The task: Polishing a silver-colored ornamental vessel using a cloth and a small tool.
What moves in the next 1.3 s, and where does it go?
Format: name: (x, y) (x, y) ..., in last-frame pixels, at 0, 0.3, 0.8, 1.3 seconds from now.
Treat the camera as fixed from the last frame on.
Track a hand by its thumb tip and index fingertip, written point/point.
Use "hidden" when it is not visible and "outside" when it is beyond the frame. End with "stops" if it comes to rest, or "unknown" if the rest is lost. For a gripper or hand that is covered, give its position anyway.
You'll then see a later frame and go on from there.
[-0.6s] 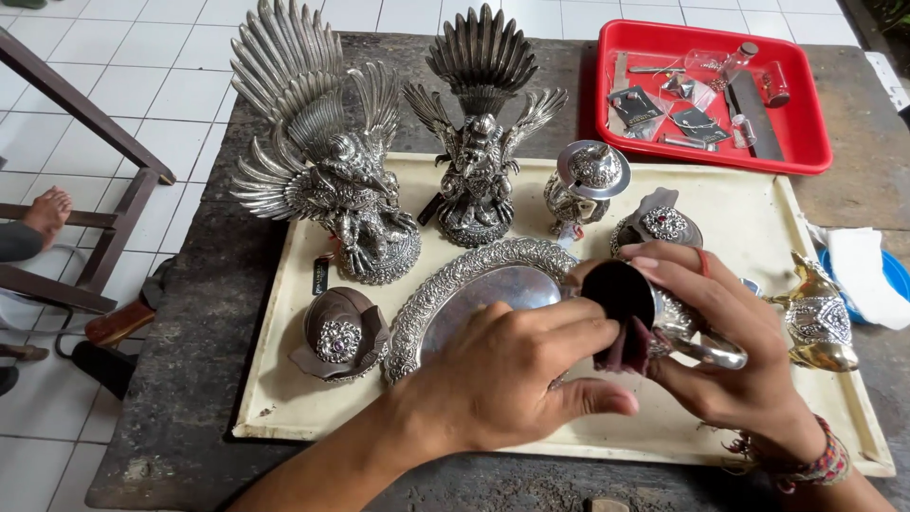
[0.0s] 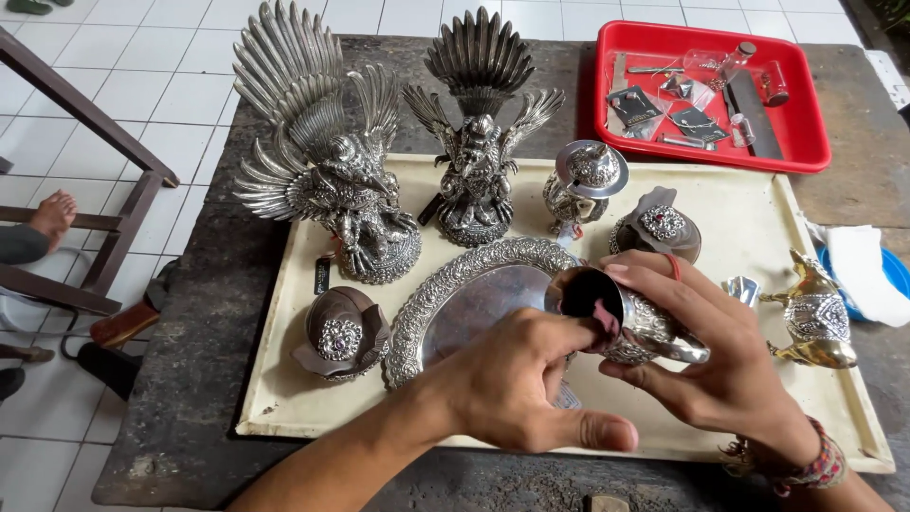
small ornate silver pitcher: (627, 317) (626, 319) (644, 320) (644, 294)
maroon polishing cloth: (606, 323) (587, 321) (608, 323) (618, 321)
left hand: (628, 447)/(580, 387) (593, 346)/(530, 355) (600, 355)/(572, 365) (621, 350)/(640, 289)
right hand: (609, 362)/(616, 272) (607, 372)/(614, 270) (630, 380)/(621, 287) (629, 344)/(623, 258)

